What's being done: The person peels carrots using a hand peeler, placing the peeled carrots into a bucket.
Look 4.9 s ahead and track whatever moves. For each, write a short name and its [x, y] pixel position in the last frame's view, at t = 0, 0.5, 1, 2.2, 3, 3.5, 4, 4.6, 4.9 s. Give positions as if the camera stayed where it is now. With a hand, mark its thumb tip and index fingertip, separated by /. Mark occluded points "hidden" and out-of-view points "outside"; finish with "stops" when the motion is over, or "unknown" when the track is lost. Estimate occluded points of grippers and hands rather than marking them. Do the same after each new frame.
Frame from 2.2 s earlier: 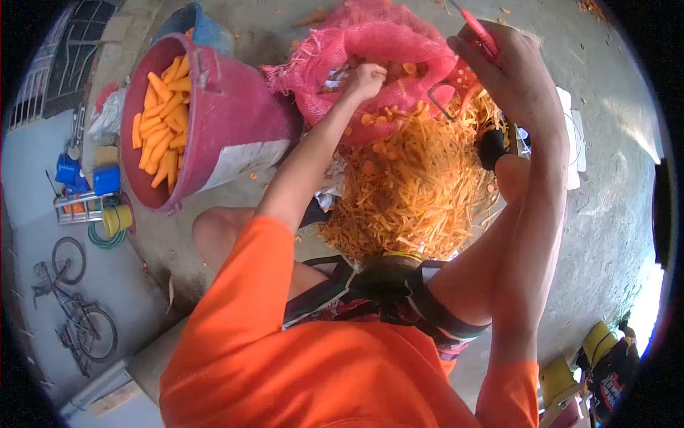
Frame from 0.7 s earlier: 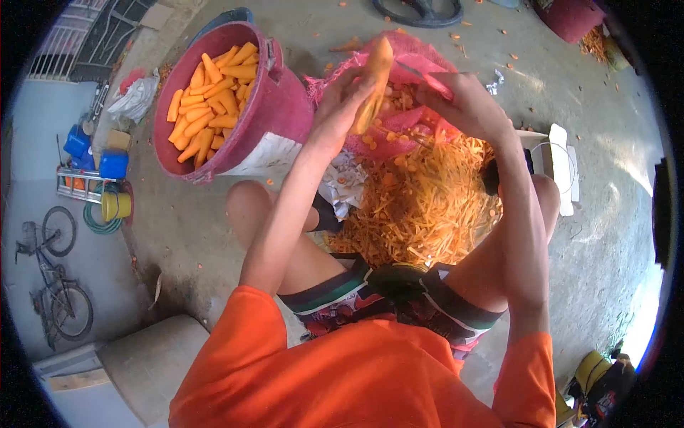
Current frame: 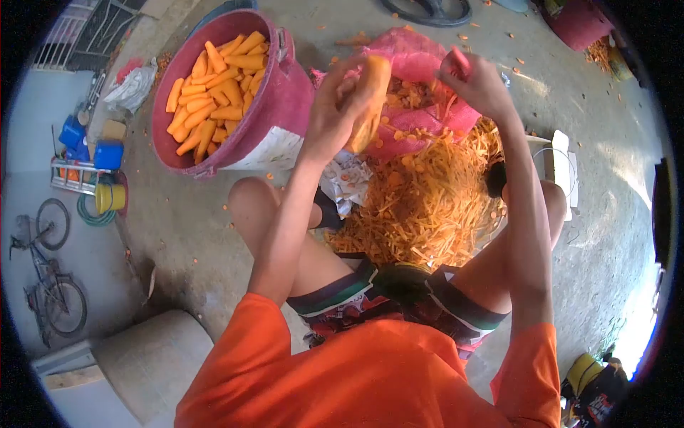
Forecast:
carrot with a long split: [370, 103] [372, 119] [380, 136] [368, 128] [369, 138] [364, 124] [363, 134] [359, 137] [358, 128]
red-handled knife: [460, 60] [454, 85] [489, 40] [424, 130] [503, 37] [425, 131] [475, 47] [437, 91] [428, 112]
orange plastic peeler: [444, 98] [400, 125] [442, 62] [376, 151] [448, 55] [382, 147] [427, 67] [385, 130] [375, 145]
left hand: [374, 88]/[372, 66] [371, 81]/[401, 83] [375, 95]/[397, 97] [372, 81]/[390, 79] [374, 90]/[384, 84] [362, 81]/[382, 79] [362, 90]/[384, 94] [361, 90]/[387, 92] [363, 84]/[386, 85]
right hand: [443, 76]/[449, 72] [405, 115]/[401, 96] [431, 63]/[431, 51] [398, 108]/[394, 94] [438, 57]/[439, 44] [386, 132]/[380, 115] [419, 71]/[419, 57] [394, 107]/[390, 88] [394, 109]/[389, 90]

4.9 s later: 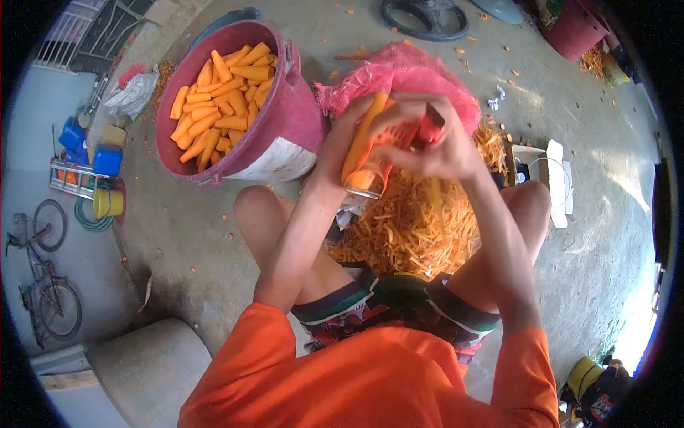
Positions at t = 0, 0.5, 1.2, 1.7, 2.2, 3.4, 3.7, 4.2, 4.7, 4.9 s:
carrot with a long split: [363, 139] [362, 145] [368, 148] [363, 150] [368, 151] [377, 143] [373, 152] [380, 152] [351, 125] [352, 124]
red-handled knife: [431, 124] [484, 54] [488, 59] [492, 52] [467, 68] [470, 58] [477, 57] [427, 83] [375, 115] [374, 114]
orange plastic peeler: [382, 154] [439, 71] [431, 82] [444, 69] [421, 96] [427, 85] [426, 85] [405, 90] [357, 70] [356, 72]
left hand: [369, 97]/[390, 99] [365, 104]/[387, 106] [370, 104]/[392, 103] [366, 105]/[388, 104] [367, 108]/[390, 109] [368, 103]/[393, 112] [365, 111]/[397, 134] [389, 106]/[399, 112] [336, 79]/[357, 81] [337, 80]/[359, 80]
right hand: [399, 121]/[395, 103] [417, 87]/[420, 64] [423, 83]/[423, 67] [431, 74]/[431, 59] [418, 95]/[420, 79] [427, 77]/[430, 62] [432, 72]/[435, 58] [415, 63]/[403, 77] [368, 156]/[378, 118] [354, 181]/[374, 126]

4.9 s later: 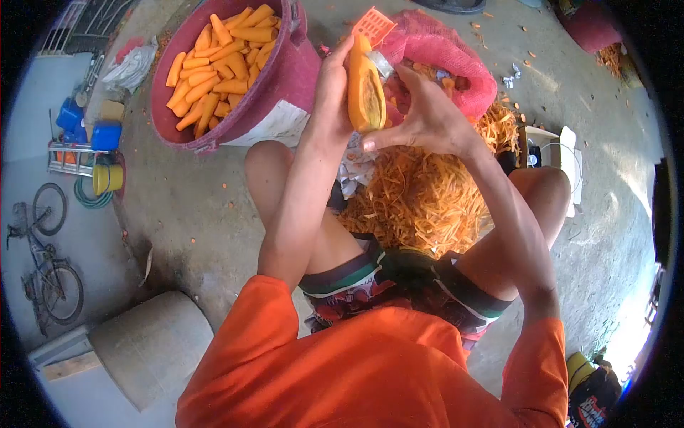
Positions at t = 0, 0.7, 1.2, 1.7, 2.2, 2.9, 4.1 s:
carrot with a long split: [366, 86] [361, 86] [355, 82] [356, 84] [368, 85] [373, 86] [359, 66]
red-handled knife: [391, 75] [386, 106] [379, 116] [381, 121] [401, 160] [401, 119] [388, 82]
orange plastic peeler: [372, 29] [370, 31] [361, 30] [345, 34] [353, 38] [377, 34] [324, 43]
left hand: [350, 36]/[374, 39] [347, 36]/[367, 43] [339, 34]/[357, 43] [329, 40]/[347, 45] [343, 43]/[359, 49] [360, 39]/[376, 50] [324, 54]/[339, 49]
right hand: [367, 147]/[390, 88] [358, 146]/[377, 117] [353, 142]/[372, 119] [357, 141]/[381, 125] [379, 176]/[407, 158] [382, 145]/[403, 129] [364, 90]/[398, 99]

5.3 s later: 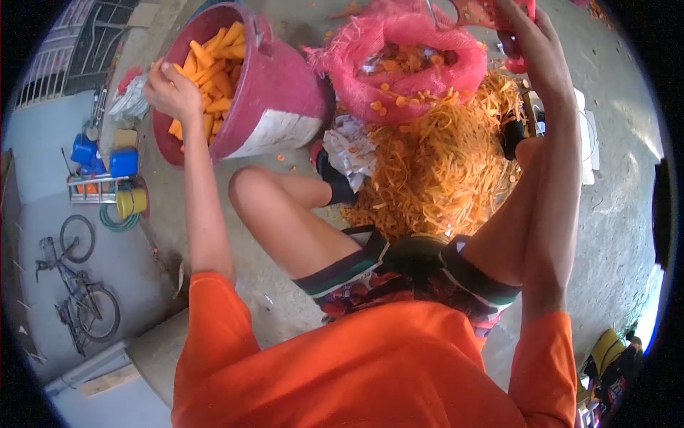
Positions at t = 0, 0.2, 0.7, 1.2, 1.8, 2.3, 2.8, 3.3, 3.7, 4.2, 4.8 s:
carrot with a long split: [210, 84] [190, 91] stops
large whole carrot: hidden hidden hidden [352, 35] [355, 61] [352, 81] [354, 100] [343, 110] [352, 118] stops
red-handled knife: [520, 37] [504, 25] [490, 45] [471, 58] [409, 54] [420, 49] [392, 68] [448, 29] [405, 73] [435, 12] [400, 84]
orange plastic peeler: [472, 12] [484, 42] [489, 50] [456, 73] [408, 86] [430, 88] [404, 94] [427, 50] [363, 105] [400, 42] [356, 117]
left hand: [167, 59]/[164, 56] [329, 32]/[328, 26] [368, 48]/[378, 40] [330, 37]/[346, 33] [363, 68]/[360, 63] [367, 87]/[360, 73] [375, 85]/[374, 74] [337, 74]/[358, 70] [340, 74]/[367, 71] [339, 77]/[364, 80] [342, 80]/[367, 80]
right hand: outside/[488, 5] [493, 32]/[497, 30] [502, 57]/[496, 35] [478, 65]/[468, 44] [415, 67]/[407, 51] [419, 58]/[424, 51] [405, 76]/[401, 54] [419, 54]/[426, 37] [375, 89]/[370, 64] [394, 49]/[393, 28] [373, 89]/[364, 65]

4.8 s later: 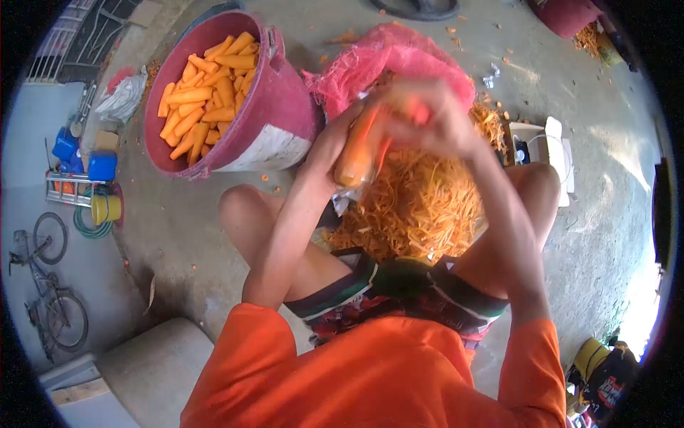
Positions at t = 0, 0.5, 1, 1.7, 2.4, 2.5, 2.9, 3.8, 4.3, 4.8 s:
large whole carrot: [360, 139] [362, 133] [360, 130] [353, 127] [354, 136] [354, 133] [353, 133] [355, 145] [363, 146] [352, 135]
red-handled knife: [418, 110] [469, 45] [424, 111] [429, 107] [437, 70] [470, 43] [450, 77] [450, 51] [456, 61] [410, 126]
orange plastic peeler: [374, 137] [425, 63] [379, 134] [385, 126] [397, 93] [428, 57] [398, 106] [407, 70] [404, 90] [363, 154]
left hand: [359, 101]/[380, 104] [363, 94]/[384, 98] [357, 93]/[382, 93] [352, 90]/[380, 89] [350, 93]/[371, 89] [354, 95]/[379, 94] [357, 92]/[377, 85] [357, 96]/[374, 96] [358, 93]/[384, 97] [354, 89]/[383, 89]
right hand: [392, 112]/[388, 90] [416, 74]/[414, 54] [396, 97]/[390, 85] [383, 115]/[382, 95] [401, 87]/[400, 72] [413, 67]/[415, 53] [399, 101]/[398, 82] [404, 79]/[400, 62] [401, 94]/[397, 72] [385, 121]/[381, 102]

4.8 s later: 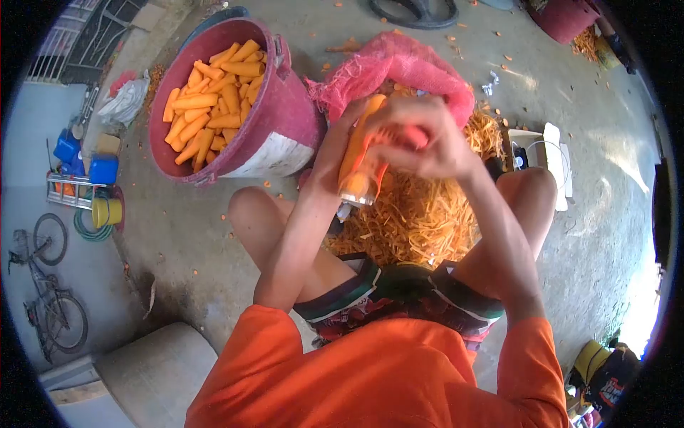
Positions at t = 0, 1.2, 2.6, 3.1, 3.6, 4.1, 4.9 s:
large whole carrot: [359, 144] [365, 154] [361, 155] [364, 148] [366, 103] [370, 99] [373, 105]
red-handled knife: [414, 136] [470, 54] [437, 84] [479, 47] [393, 120] [389, 120] [392, 131]
orange plastic peeler: [370, 163] [428, 72] [399, 102] [450, 58] [404, 146] [403, 149] [407, 185]
left hand: [362, 100]/[388, 100] [366, 107]/[386, 106] [361, 104]/[381, 109] [351, 97]/[377, 104] [404, 123]/[385, 104] [400, 116]/[386, 107] [400, 127]/[385, 119]
right hand: [390, 131]/[387, 114] [414, 84]/[414, 69] [406, 94]/[404, 78] [436, 59]/[440, 50] [406, 128]/[395, 111] [402, 127]/[398, 111] [384, 152]/[378, 144]

